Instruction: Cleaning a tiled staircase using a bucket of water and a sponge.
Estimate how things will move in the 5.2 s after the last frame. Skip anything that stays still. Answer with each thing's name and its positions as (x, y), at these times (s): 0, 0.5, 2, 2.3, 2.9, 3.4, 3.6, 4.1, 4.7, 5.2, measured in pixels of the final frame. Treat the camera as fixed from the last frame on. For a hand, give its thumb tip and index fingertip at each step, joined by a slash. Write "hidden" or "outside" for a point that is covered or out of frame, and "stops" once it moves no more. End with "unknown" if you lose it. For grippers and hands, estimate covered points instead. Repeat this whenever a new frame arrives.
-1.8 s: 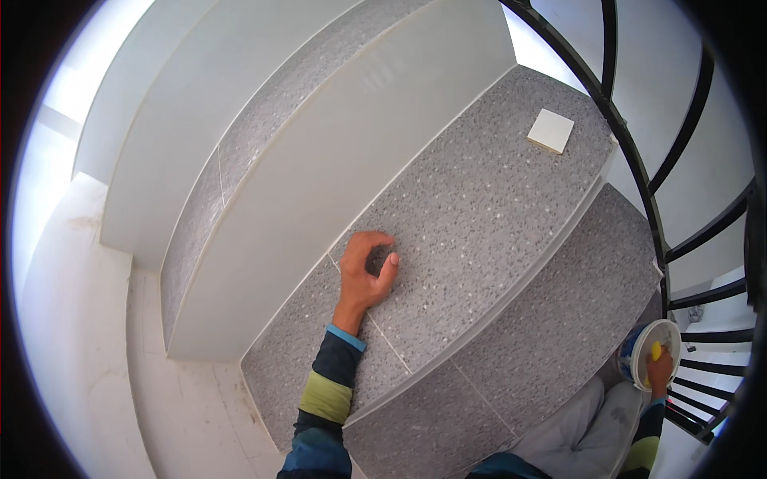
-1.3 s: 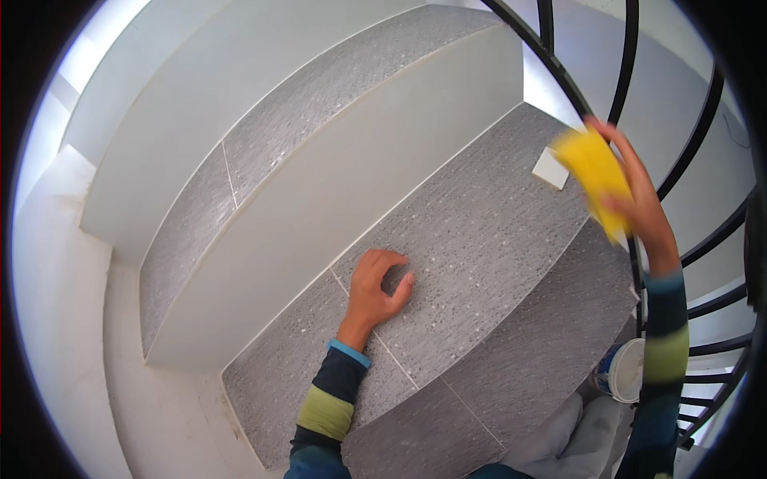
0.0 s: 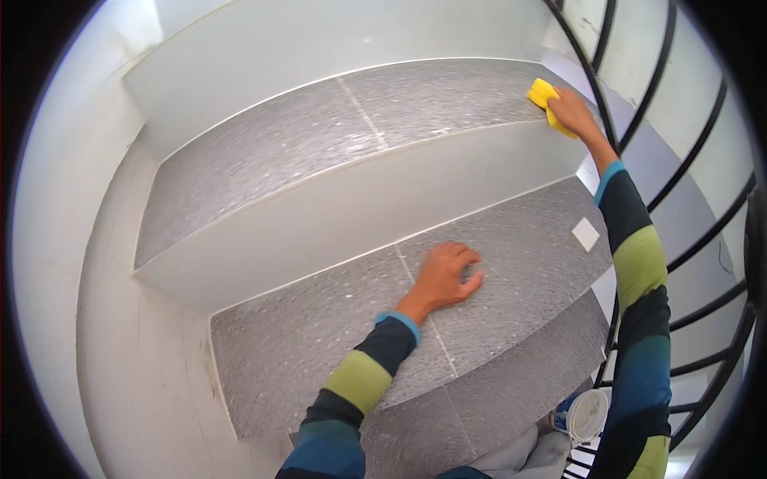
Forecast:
yellow sponge: (550, 105) (173, 252) (315, 139) (72, 270) (186, 235) (495, 177) (521, 166) (478, 141) (454, 137) (527, 168)
left hand: (478, 269)/(474, 258) (472, 275)/(465, 261) (476, 258)/(470, 247) (496, 242)/(498, 214) (468, 253)/(462, 245) (461, 258)/(459, 251) (458, 259)/(456, 251) (446, 252)/(442, 254) (449, 247)/(445, 248) (441, 244)/(438, 248)
right hand: (545, 92)/(545, 87) (197, 259)/(168, 213) (338, 138)/(313, 97) (128, 213)/(107, 220) (208, 250)/(195, 219) (487, 175)/(515, 160) (514, 159)/(533, 151) (456, 145)/(500, 130) (428, 141)/(481, 136) (529, 164)/(542, 149)

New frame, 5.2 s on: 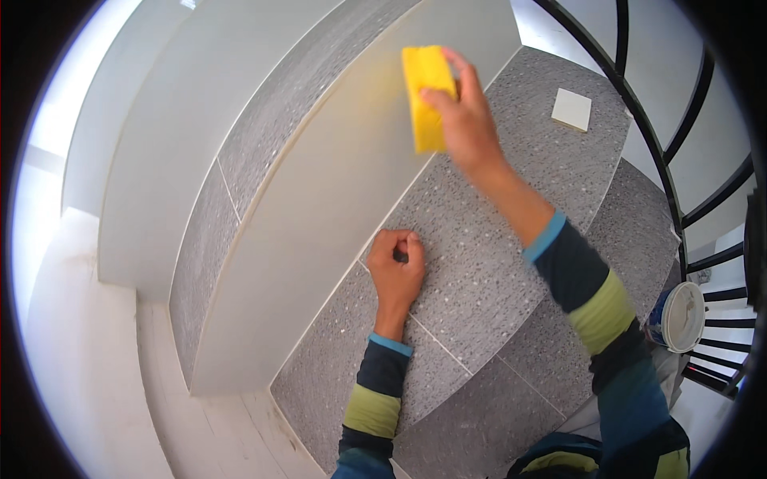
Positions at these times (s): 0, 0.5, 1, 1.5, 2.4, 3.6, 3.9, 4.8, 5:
yellow sponge: (429, 96) (435, 28) (400, 71) (421, 48) (444, 40) (406, 30) (408, 102) (342, 175) (401, 5)
right hand: (418, 93)/(436, 57) (430, 36)/(444, 7) (399, 75)/(406, 36) (413, 42)/(425, 13) (442, 50)/(453, 11) (411, 57)/(406, 21) (408, 105)/(401, 72) (357, 154)/(363, 89) (410, 5)/outside

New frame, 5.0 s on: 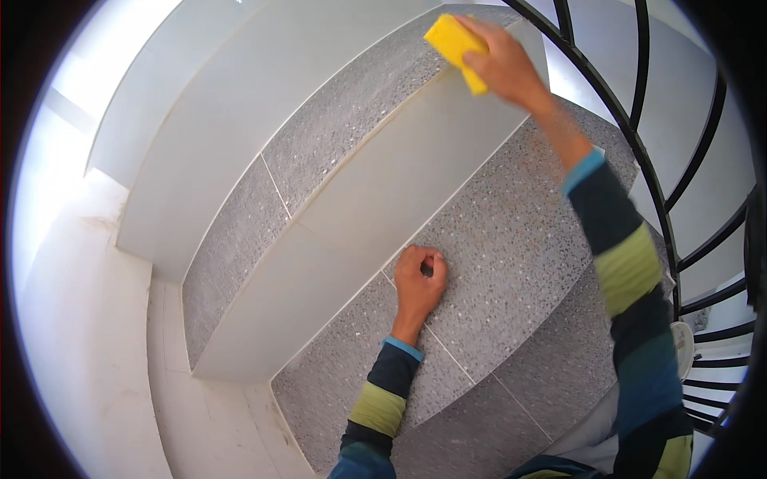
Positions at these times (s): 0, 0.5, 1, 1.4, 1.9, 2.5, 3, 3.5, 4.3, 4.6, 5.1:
yellow sponge: (459, 49) (459, 38) (599, 287) (593, 184) (610, 177) (621, 216) (591, 273) (584, 255) (581, 281) (584, 265) (588, 256)
left hand: (437, 254)/(435, 256) (443, 252)/(442, 253) (429, 245)/(428, 246) (429, 247)/(426, 246) (432, 245)/(428, 240) (422, 249)/(414, 233) (419, 250)/(410, 235) (423, 252)/(416, 235) (416, 252)/(408, 235) unknown
right hand: (466, 51)/(455, 15) (443, 41)/(430, 29) (601, 287)/(596, 231) (593, 214)/(590, 194) (604, 207)/(603, 187) (622, 224)/(632, 206) (589, 286)/(600, 257) (570, 271)/(595, 242) (573, 294)/(593, 259) (575, 280)/(597, 245) (577, 267)/(598, 237)

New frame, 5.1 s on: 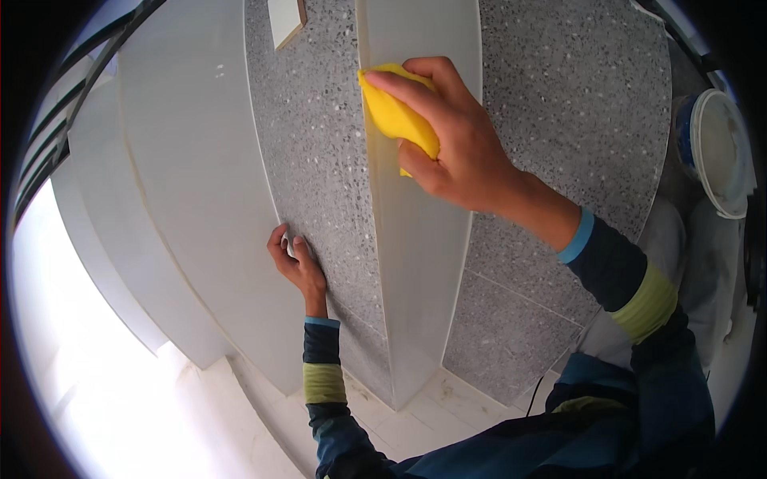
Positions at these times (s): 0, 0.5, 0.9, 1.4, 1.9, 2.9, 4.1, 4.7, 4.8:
yellow sponge: (400, 114) (406, 131) (416, 156) (519, 215) (536, 218) (541, 204) (378, 15) (315, 86) (375, 288)
left hand: (296, 234)/(284, 223) (294, 236)/(283, 225) (292, 236)/(282, 224) (288, 220)/(281, 216) (365, 80)/(332, 111) (299, 125)/(291, 121) (293, 153)/(272, 141) unknown
right hand: (407, 138)/(378, 80) (423, 150)/(383, 104) (430, 172)/(394, 126) (525, 223)/(522, 172) (537, 227)/(539, 180) (548, 208)/(540, 159) (401, 36)/outside (356, 103)/(344, 86) (402, 262)/(382, 245)

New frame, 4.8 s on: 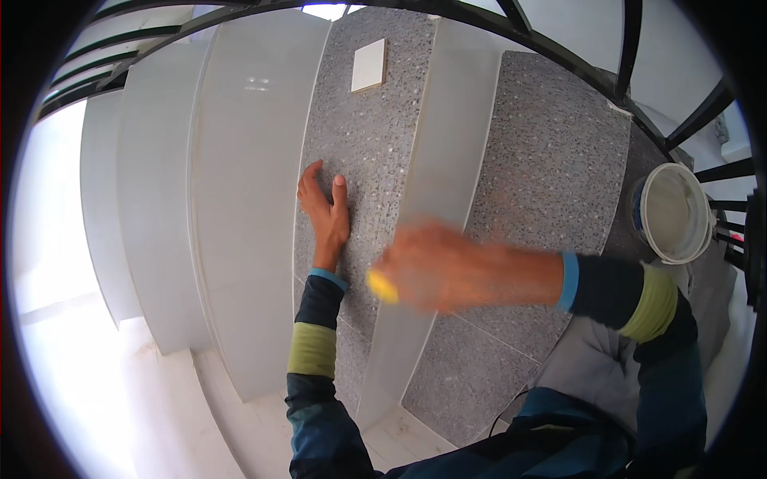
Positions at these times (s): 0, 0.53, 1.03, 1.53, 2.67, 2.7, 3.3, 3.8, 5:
yellow sponge: (385, 284) (387, 273) (369, 190) (331, 367) (359, 384) (363, 377) (377, 385) (381, 393) (387, 376)
left hand: (342, 174)/(321, 159) (346, 169)/(323, 155) (264, 329)/(253, 319) (457, 365)/(447, 359) (459, 363)/(443, 358) stops
right hand: (412, 265)/(396, 253) (413, 255)/(393, 238) (392, 200)/(373, 175) (345, 369)/(312, 355) (371, 382)/(354, 386) (372, 373)/(355, 375) (384, 391)/(373, 385) (393, 395)/(371, 385) (382, 381)/(388, 365)

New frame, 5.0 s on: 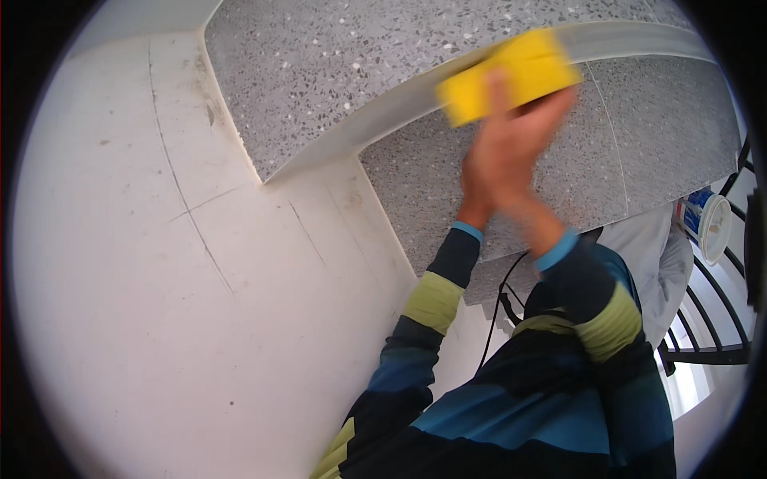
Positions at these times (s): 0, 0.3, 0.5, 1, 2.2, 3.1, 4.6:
yellow sponge: (508, 77) (424, 151) (396, 137) (520, 174) (674, 216) (670, 212) (669, 212)
left hand: (536, 159)/(522, 132) (524, 158)/(510, 132) (525, 156)/(515, 131) (487, 156)/(479, 137) unknown
right hand: (493, 77)/(531, 60) (404, 167)/(431, 110) (388, 154)/(415, 105) (533, 196)/(547, 117) (674, 221)/(682, 205) (669, 222)/(677, 206) (668, 223)/(677, 205)

